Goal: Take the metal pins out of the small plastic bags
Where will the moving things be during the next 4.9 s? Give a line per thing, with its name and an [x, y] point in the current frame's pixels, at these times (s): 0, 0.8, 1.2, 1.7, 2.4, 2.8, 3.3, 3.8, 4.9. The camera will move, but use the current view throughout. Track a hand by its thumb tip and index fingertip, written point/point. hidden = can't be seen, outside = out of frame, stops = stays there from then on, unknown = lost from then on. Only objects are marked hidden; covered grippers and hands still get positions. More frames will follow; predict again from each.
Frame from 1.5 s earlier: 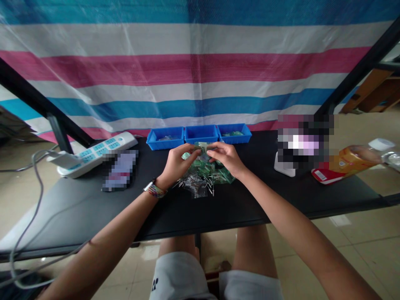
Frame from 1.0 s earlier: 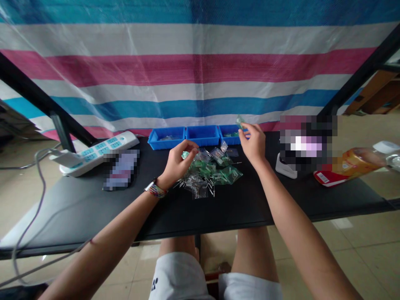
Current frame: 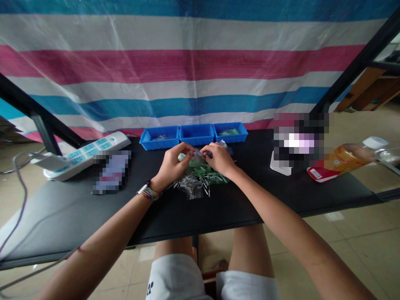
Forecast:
left hand: [193, 153]/[194, 154] [194, 154]/[196, 154] [198, 155]/[197, 152] [195, 152]/[194, 150] [195, 151]/[193, 152] [193, 149]/[191, 158] [193, 149]/[190, 160] [188, 148]/[189, 154] [195, 153]/[193, 143]
right hand: [209, 157]/[200, 156] [206, 151]/[199, 149] [198, 153]/[198, 152] [198, 152]/[203, 151] [200, 149]/[203, 150] [200, 152]/[205, 150] [202, 151]/[207, 151] [210, 146]/[206, 147] [197, 152]/[200, 146]

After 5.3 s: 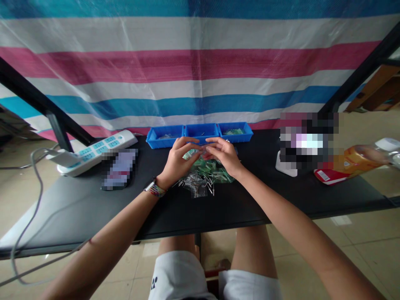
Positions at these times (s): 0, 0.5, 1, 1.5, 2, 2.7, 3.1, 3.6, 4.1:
small clear plastic bag: [202, 152] [191, 142] hidden hidden hidden hidden hidden hidden hidden
small clear plastic bag: hidden hidden hidden hidden [202, 151] [202, 147] [201, 149] [192, 134] [172, 132]
left hand: [202, 152]/[202, 151] [189, 140]/[184, 138] [158, 130]/[157, 126] [176, 138]/[175, 133] [193, 146]/[192, 140] [196, 150]/[200, 143] [199, 150]/[198, 150] [190, 141]/[189, 133] [165, 130]/[164, 123]
right hand: [205, 147]/[206, 142] [209, 151]/[207, 148] [202, 163]/[198, 157] [200, 162]/[201, 159] [208, 150]/[207, 151] [206, 147]/[208, 144] [207, 145]/[203, 146] [216, 138]/[214, 142] [213, 157]/[209, 158]

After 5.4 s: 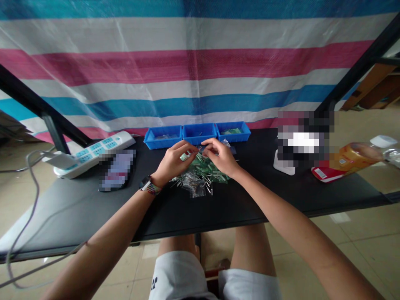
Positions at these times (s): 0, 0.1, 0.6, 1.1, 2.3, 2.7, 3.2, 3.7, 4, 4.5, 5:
small clear plastic bag: [201, 150] [202, 150] [201, 151] [200, 152] [207, 151] [208, 152] [202, 154] [199, 152] [200, 152] [173, 132] hidden
metal pin: hidden hidden hidden [203, 149] [200, 133] stops
left hand: [197, 153]/[198, 153] [196, 153]/[197, 153] [195, 150]/[193, 156] [194, 150]/[193, 155] [198, 157]/[203, 151] [199, 159]/[203, 156] [203, 157]/[201, 151] [194, 153]/[198, 144] [199, 154]/[202, 153] [169, 133]/[170, 136] [165, 137]/[168, 133]
right hand: [204, 151]/[202, 146] [204, 151]/[202, 147] [203, 151]/[207, 151] [203, 149]/[207, 149] [215, 149]/[213, 148] [217, 156]/[215, 153] [201, 152]/[203, 158] [201, 153]/[203, 148] [201, 151]/[200, 145] [215, 142]/[215, 141] [205, 171]/[202, 164]

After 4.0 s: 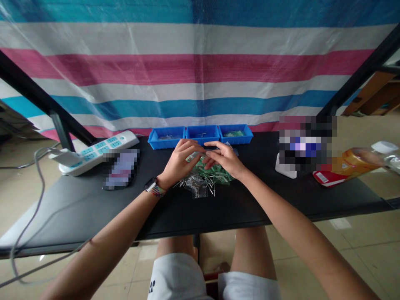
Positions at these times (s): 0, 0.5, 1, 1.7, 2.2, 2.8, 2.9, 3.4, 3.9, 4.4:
small clear plastic bag: [204, 153] [177, 133] hidden hidden hidden hidden hidden hidden hidden hidden
small green plastic bag: hidden hidden hidden [207, 154] [209, 154] [204, 153] [206, 154] [204, 150] [229, 134] hidden
left hand: [202, 155]/[205, 154] [173, 134]/[174, 136] [169, 138]/[172, 134] [186, 146]/[188, 141] [202, 156]/[207, 152] [196, 152]/[207, 145] [199, 154]/[207, 149] [203, 153]/[198, 158] [201, 160]/[206, 158] [200, 158]/[207, 150]
right hand: [205, 152]/[203, 146] [219, 143]/[218, 142] [208, 172]/[205, 165] [211, 150]/[209, 149] [212, 144]/[209, 146] [208, 150]/[212, 149] [208, 151]/[211, 146] [208, 152]/[209, 151] [236, 133]/[238, 131] [209, 159]/[205, 157]

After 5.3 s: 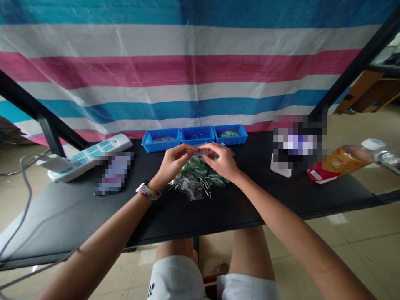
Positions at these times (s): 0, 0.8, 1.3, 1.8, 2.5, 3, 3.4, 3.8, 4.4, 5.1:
small clear plastic bag: [198, 151] [197, 152] [199, 149] [170, 139] hidden hidden hidden hidden hidden hidden
small green plastic bag: hidden hidden hidden hidden [202, 156] [200, 150] [201, 153] [196, 151] [229, 133] hidden
left hand: [195, 153]/[197, 153] [195, 153]/[192, 148] [195, 153]/[194, 154] [162, 134]/[160, 132] [188, 151]/[189, 144] [196, 154]/[197, 146] [195, 155]/[199, 152] [196, 152]/[191, 155] [192, 154]/[193, 154] [194, 159]/[197, 158]
right hand: [203, 155]/[197, 151] [198, 160]/[198, 145] [205, 147]/[203, 143] [209, 165]/[197, 161] [205, 153]/[205, 157] [202, 151]/[201, 144] [206, 151]/[205, 145] [202, 153]/[200, 151] [238, 132]/[235, 129] [223, 147]/[223, 142]

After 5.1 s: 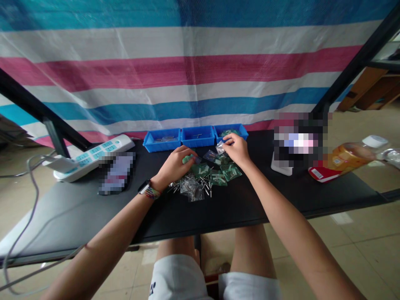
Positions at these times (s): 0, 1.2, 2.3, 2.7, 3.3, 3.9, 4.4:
small clear plastic bag: [221, 147] [198, 153] hidden hidden hidden hidden hidden
small clear plastic bag: [211, 156] [211, 156] [211, 156] [208, 159] [208, 158] [200, 153] [201, 152]
left hand: [195, 158]/[198, 158] [194, 152]/[197, 148] [159, 136]/[161, 134] [173, 140]/[174, 140] [186, 149]/[187, 147] [196, 153]/[193, 154] [198, 156]/[200, 151]
right hand: [224, 146]/[223, 141] [202, 151]/[203, 143] [214, 156]/[214, 152] [214, 154]/[212, 159] [212, 158]/[207, 157] [202, 150]/[201, 153] [203, 153]/[205, 148]

